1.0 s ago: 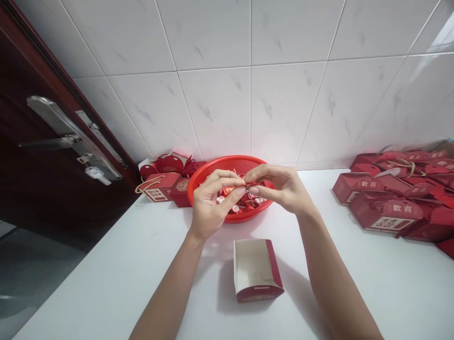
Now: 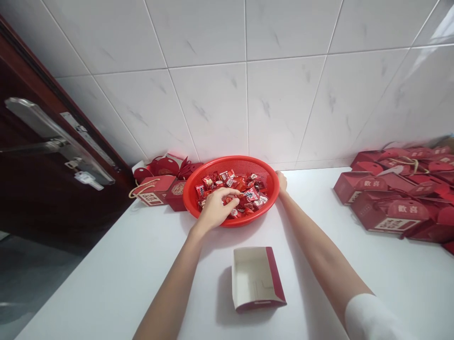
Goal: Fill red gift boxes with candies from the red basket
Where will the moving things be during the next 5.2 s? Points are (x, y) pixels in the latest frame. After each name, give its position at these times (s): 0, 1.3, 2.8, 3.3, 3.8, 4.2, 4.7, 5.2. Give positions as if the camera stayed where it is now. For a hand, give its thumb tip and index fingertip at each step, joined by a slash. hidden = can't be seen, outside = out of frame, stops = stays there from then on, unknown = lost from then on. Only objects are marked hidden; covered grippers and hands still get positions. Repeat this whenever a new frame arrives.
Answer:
bunch of red wrapped candies: hidden (247, 181) (247, 181) (251, 179) (250, 181) (249, 180) (234, 190) (241, 197)
small dark red candy: hidden hidden hidden hidden hidden hidden (244, 186) (262, 165)
left hand: (237, 199)/(241, 195) (248, 211)/(249, 216) (244, 190)/(242, 187) (245, 200)/(247, 191) (244, 203)/(244, 201) (241, 190)/(241, 180) (241, 192)/(239, 181) (249, 197)/(243, 191)
right hand: (267, 174)/(269, 175) (248, 181)/(252, 178) (249, 181)/(250, 170) (252, 182)/(256, 173) (249, 183)/(249, 178) (249, 182)/(248, 176) (238, 193)/(238, 186) (266, 168)/(260, 163)

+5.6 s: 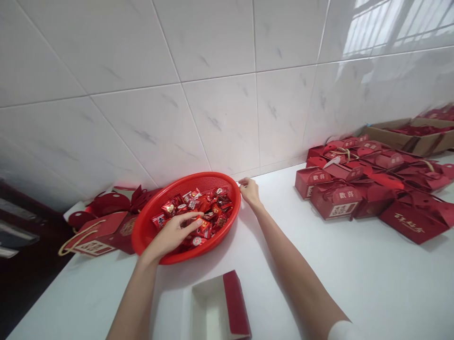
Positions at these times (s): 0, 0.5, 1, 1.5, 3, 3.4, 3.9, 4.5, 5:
bunch of red wrapped candies: (201, 223) (193, 208) (204, 202) (203, 203) (202, 219) (202, 210) (202, 205) (206, 203) (200, 206)
left hand: (208, 221)/(207, 215) (194, 208)/(194, 195) (202, 230)/(202, 222) (205, 240)/(214, 225) (189, 214)/(188, 204) (193, 213)/(196, 202) (192, 212)/(196, 198) (205, 229)/(208, 213) (194, 216)/(192, 203)
right hand: (241, 185)/(237, 183) (189, 216)/(185, 202) (201, 202)/(205, 201) (201, 204)/(206, 202) (200, 222)/(206, 219) (201, 208)/(205, 203) (200, 204)/(208, 201) (205, 202)/(210, 200) (197, 206)/(205, 204)

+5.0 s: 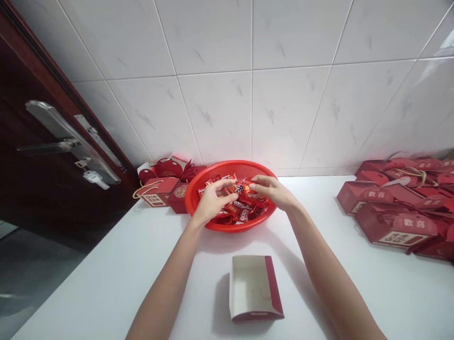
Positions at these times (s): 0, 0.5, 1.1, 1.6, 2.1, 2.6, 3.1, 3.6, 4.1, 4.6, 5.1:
bunch of red wrapped candies: (246, 188) (253, 185) (259, 182) (253, 186) (234, 202) (239, 205) (241, 198) (241, 186) (241, 181) (234, 188) (238, 186)
small wrapped candy: hidden hidden hidden hidden (239, 204) (279, 178) hidden hidden hidden hidden hidden
left hand: (240, 195)/(237, 183) (230, 212)/(238, 204) (229, 215)/(237, 214) (245, 220)/(244, 214) (242, 217)/(244, 200) (246, 214)/(243, 201) (246, 206)/(241, 204) (240, 190)/(238, 183) (240, 191)/(232, 173) (231, 199)/(228, 173) (232, 201)/(231, 178)
right hand: (248, 186)/(251, 187) (252, 181)/(256, 184) (256, 179)/(260, 182) (251, 184)/(256, 186) (237, 213)/(238, 209) (280, 177)/(281, 176) (278, 168)/(278, 167) (245, 188)/(243, 179) (245, 182)/(246, 174) (235, 190)/(237, 181) (240, 188)/(241, 182)

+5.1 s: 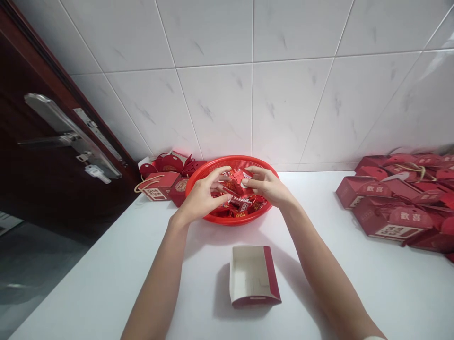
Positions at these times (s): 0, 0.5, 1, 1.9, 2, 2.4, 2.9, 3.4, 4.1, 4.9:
open red gift box with white interior: (253, 277) (253, 277) (251, 266) (247, 251) stops
bunch of red wrapped candies: (238, 179) (252, 200) (245, 249) (246, 253) stops
long red and white candy packet: hidden hidden hidden hidden hidden hidden hidden hidden (240, 202) (248, 189)
left hand: (232, 194)/(231, 172) (240, 257)/(233, 265) unknown
right hand: (240, 182)/(241, 175) (256, 205)/(247, 193) (252, 255)/(232, 254) (256, 244)/(243, 239) (254, 237)/(243, 229) (258, 206)/(251, 201) (255, 201)/(252, 199) (262, 196)/(259, 195) stops

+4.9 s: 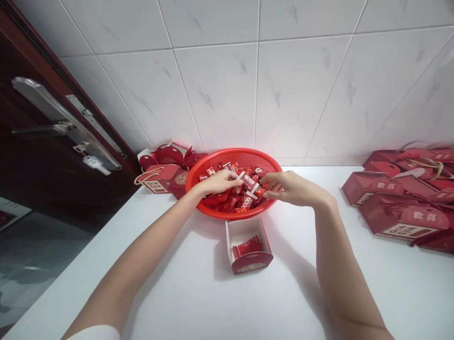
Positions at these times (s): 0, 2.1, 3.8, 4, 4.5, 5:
open red gift box with white interior: (248, 246) (242, 265) (251, 254) stops
long red and white candy packet: (250, 183) (237, 260) (248, 247) stops
left hand: (245, 186)/(238, 191) (226, 280)/(249, 228) (217, 186)/(230, 184) (219, 190)/(228, 191) (222, 177)/(222, 178) (217, 179)/(222, 180)
right hand: (264, 193)/(262, 193) (251, 255)/(251, 273) (247, 235)/(245, 243) (254, 217)/(249, 219) (262, 195)/(254, 195) (265, 189)/(262, 193)

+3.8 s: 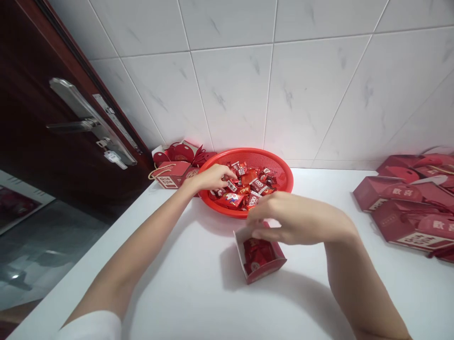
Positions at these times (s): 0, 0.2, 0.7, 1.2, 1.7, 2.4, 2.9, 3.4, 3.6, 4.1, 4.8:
open red gift box with white interior: (259, 253) (259, 253) (259, 253) (259, 253) (259, 253) (259, 253) (259, 253) (259, 253) (259, 253) (258, 255) (257, 271)
orange-red wrapped candy: hidden hidden hidden hidden hidden hidden (242, 182) (254, 179) (255, 181) (261, 224) (258, 252)
left hand: (226, 184)/(238, 182) (227, 188)/(236, 189) (231, 176)/(230, 176) (226, 177)/(230, 178) (236, 193)/(232, 190) (233, 189)/(232, 191) (240, 188)/(240, 188) (254, 187)/(252, 180) (258, 191)/(256, 182) (248, 250)/(254, 245) (237, 284)/(258, 232)
right hand: (257, 232)/(254, 240) (264, 215)/(259, 217) (272, 194)/(264, 195) (275, 189)/(271, 193) (278, 189)/(272, 190) (279, 187)/(272, 186) (278, 188)/(271, 188) (268, 188)/(266, 189) (260, 184)/(267, 190) (266, 220)/(268, 223) (268, 237)/(272, 253)

